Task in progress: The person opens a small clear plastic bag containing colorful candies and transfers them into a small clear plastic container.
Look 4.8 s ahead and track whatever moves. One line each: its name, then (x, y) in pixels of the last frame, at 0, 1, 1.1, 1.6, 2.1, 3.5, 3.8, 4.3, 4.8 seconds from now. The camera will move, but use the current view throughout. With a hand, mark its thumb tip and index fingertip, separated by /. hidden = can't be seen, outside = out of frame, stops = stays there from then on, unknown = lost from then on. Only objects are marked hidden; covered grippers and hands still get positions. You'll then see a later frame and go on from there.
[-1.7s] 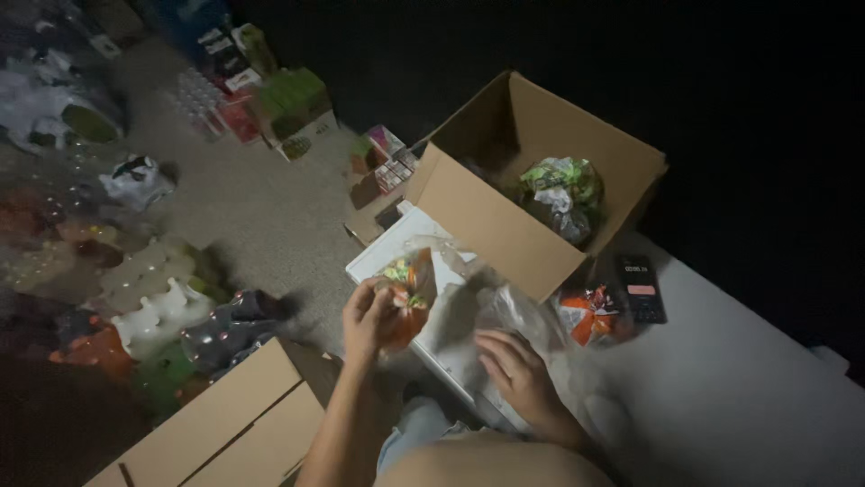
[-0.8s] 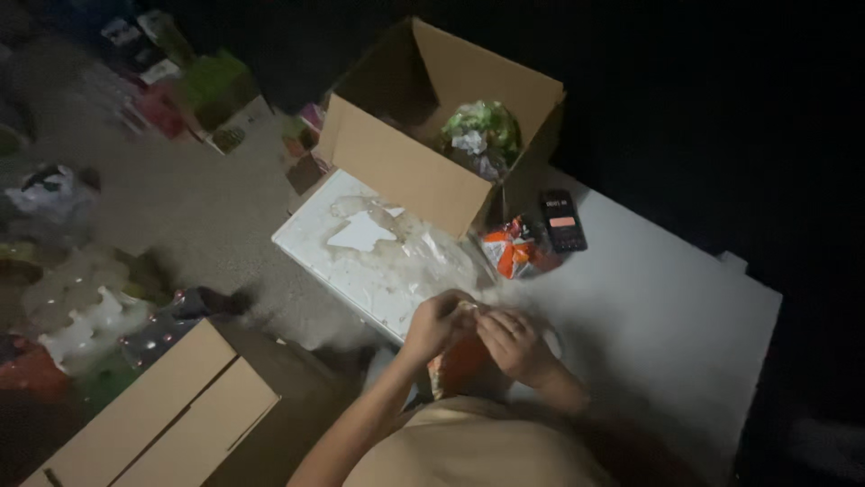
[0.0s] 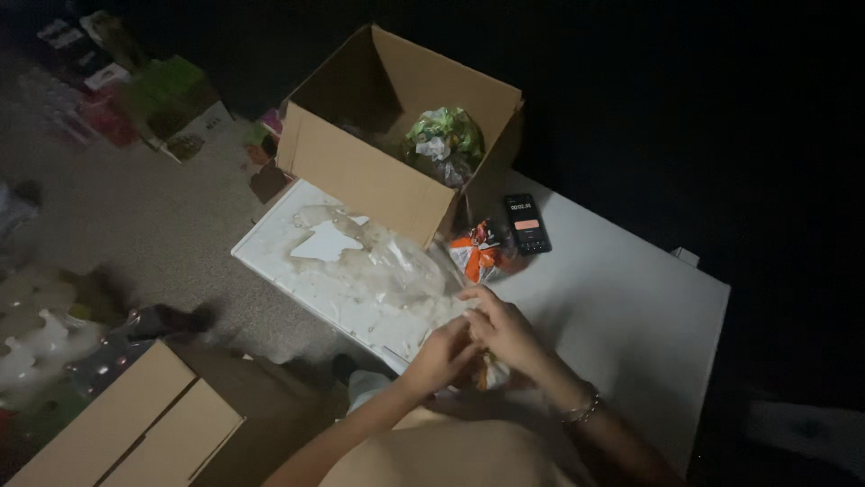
orange and yellow candy bag: (481, 358) (454, 317) (456, 315) (450, 341) (460, 332) (466, 342) (466, 344) (468, 334) (477, 336)
left hand: (483, 344)/(480, 323) (473, 335)/(471, 326) (477, 334)/(472, 324) (484, 308)/(477, 305) (464, 294)/(475, 264) (469, 334)/(472, 305) (475, 324)/(461, 308) (457, 310)/(465, 304) (468, 329)/(476, 318)
right hand: (469, 314)/(460, 301) (504, 321)/(508, 288) (495, 316)/(504, 288) (476, 327)/(460, 304) (485, 334)/(490, 302) (481, 307)/(480, 301) (466, 322)/(465, 315) (535, 295)/(541, 280) (521, 317)/(523, 312)

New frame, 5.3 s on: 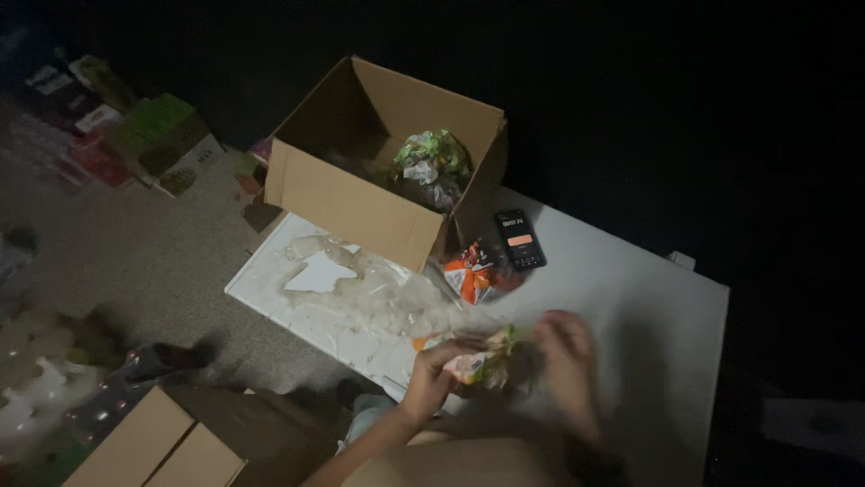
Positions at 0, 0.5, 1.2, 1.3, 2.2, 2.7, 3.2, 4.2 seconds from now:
orange and yellow candy bag: (477, 365) (459, 375) (450, 364) (445, 360) (448, 373) (456, 370) (514, 343) (518, 339)
clear plastic bag: (392, 300) (392, 300) (392, 300) (392, 300) (392, 300) (392, 300) (392, 300) (390, 387)
left hand: (470, 365)/(482, 356) (481, 365)/(483, 366) (417, 311)/(414, 308) (417, 316)/(409, 304) (408, 362)/(415, 346) (416, 368)/(424, 351) (468, 335)/(469, 324) (398, 427)/(384, 432)
right hand: (540, 326)/(546, 318) (481, 365)/(475, 356) (572, 295)/(571, 292) (572, 296)/(569, 291) (503, 365)/(501, 350) (479, 388)/(487, 357) (558, 336)/(546, 336) (429, 382)/(434, 390)

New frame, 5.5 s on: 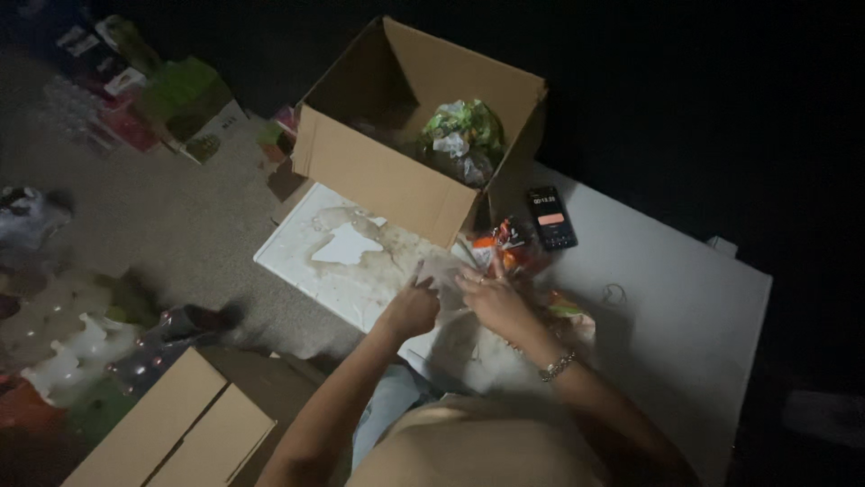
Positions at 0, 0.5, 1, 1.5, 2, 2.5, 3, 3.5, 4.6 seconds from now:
orange and yellow candy bag: (565, 326) (529, 326) (531, 332) (538, 329) (542, 331) (542, 331) (542, 331) (539, 326) (555, 327)
left hand: (434, 309)/(432, 317) (427, 353)/(457, 342) (501, 354)/(512, 349) (473, 320)/(476, 309) (479, 367)/(483, 355) (431, 294)/(423, 280) (457, 345)/(463, 336) (507, 358)/(512, 326) (404, 296)/(394, 282)
right hand: (464, 305)/(467, 304) (557, 318)/(549, 309) (529, 314)/(529, 316) (518, 342)/(531, 315) (494, 360)/(486, 359) (535, 349)/(528, 337) (536, 346)/(538, 313) (524, 342)/(526, 336) (437, 304)/(459, 266)

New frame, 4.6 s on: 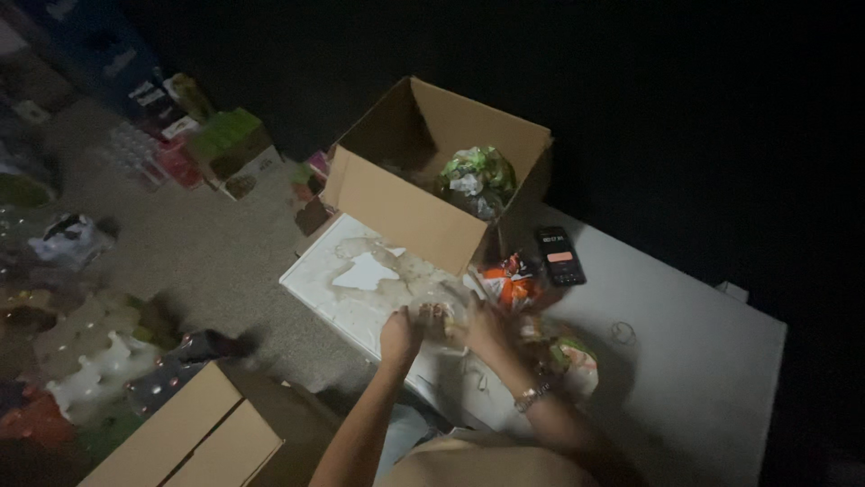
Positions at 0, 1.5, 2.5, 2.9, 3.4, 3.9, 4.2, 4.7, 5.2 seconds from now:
orange and yellow candy bag: (561, 357) (539, 357) (542, 362) (539, 361) (544, 361) (544, 364) (540, 358) stops
left hand: (415, 323)/(406, 310) (477, 329)/(475, 327) (506, 341)/(506, 336) (422, 293)/(428, 291) (458, 317)/(462, 315) (444, 315)/(439, 302) (475, 346)/(472, 333) (477, 354)/(475, 355) (499, 372)/(496, 367)
right hand: (447, 329)/(468, 295) (551, 372)/(551, 357) (545, 372)/(545, 361) (555, 366)/(551, 362) (532, 366)/(531, 358) (513, 363)/(513, 354) (518, 358)/(517, 357) (530, 361)/(530, 358) (520, 364)/(520, 356)

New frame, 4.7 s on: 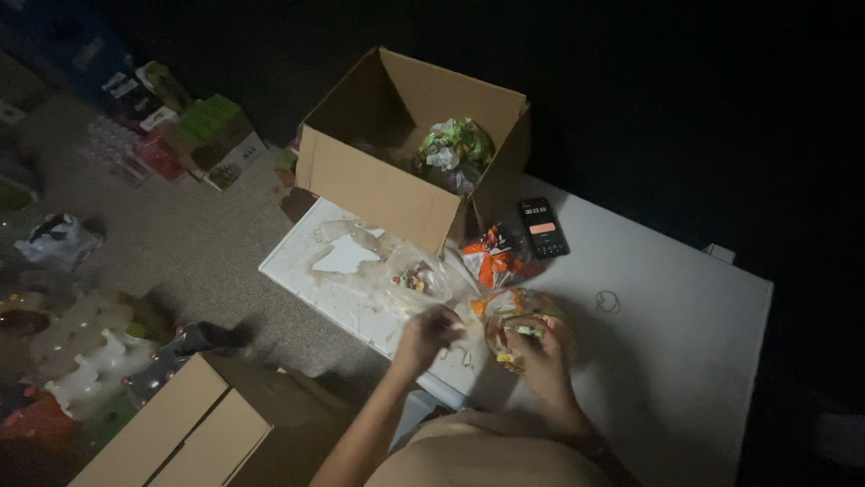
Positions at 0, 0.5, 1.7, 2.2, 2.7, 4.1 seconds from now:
left hand: (459, 327)/(457, 328) (479, 343)/(476, 339) (468, 343)/(471, 337) (440, 315)/(439, 303) (500, 330)/(489, 327) (415, 264)/(411, 247)
right hand: (510, 332)/(510, 328) (501, 334)/(501, 327) (496, 339)/(491, 334) (558, 334)/(553, 328) (518, 338)/(519, 329) (560, 309)/(559, 302)

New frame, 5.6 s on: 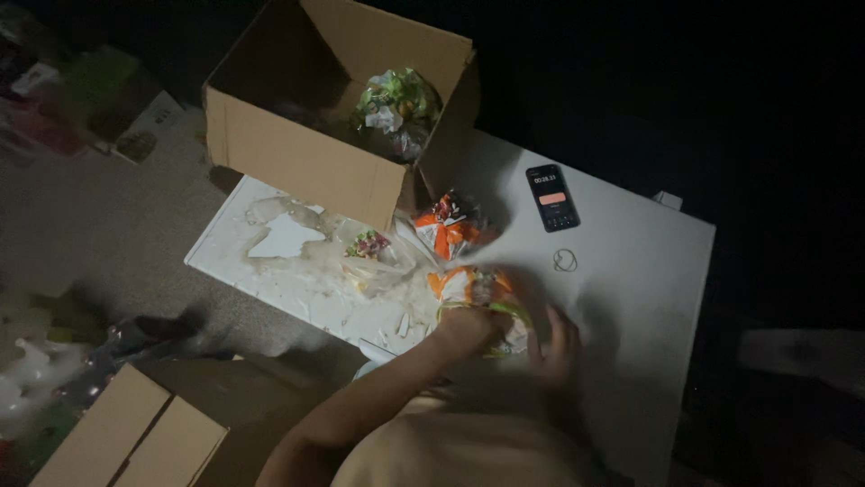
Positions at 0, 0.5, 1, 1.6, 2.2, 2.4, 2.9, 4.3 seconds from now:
orange and yellow candy bag: (481, 307) (488, 301) (501, 303) (499, 308) (475, 324) stops
clear plastic bag: (374, 258) (374, 258) (374, 258) (374, 258) (374, 258) (374, 258) (368, 259) (362, 284)
handful of wrapped candies: hidden hidden hidden (477, 332) (427, 324) (408, 336) (371, 340) (367, 346)
left hand: (495, 334)/(489, 325) (511, 323)/(510, 297) (513, 317)/(512, 309) (495, 302)/(503, 298) (437, 307)/(437, 306) (420, 314)/(420, 315) (378, 320)/(378, 327) (370, 323)/(366, 336)
right hand: (531, 331)/(548, 308) (513, 336)/(509, 344) (532, 338)/(518, 321) (490, 332)/(487, 327) (475, 300)/(472, 293) (433, 269)/(433, 261) (377, 274)/(377, 266) (377, 305)/(374, 290)

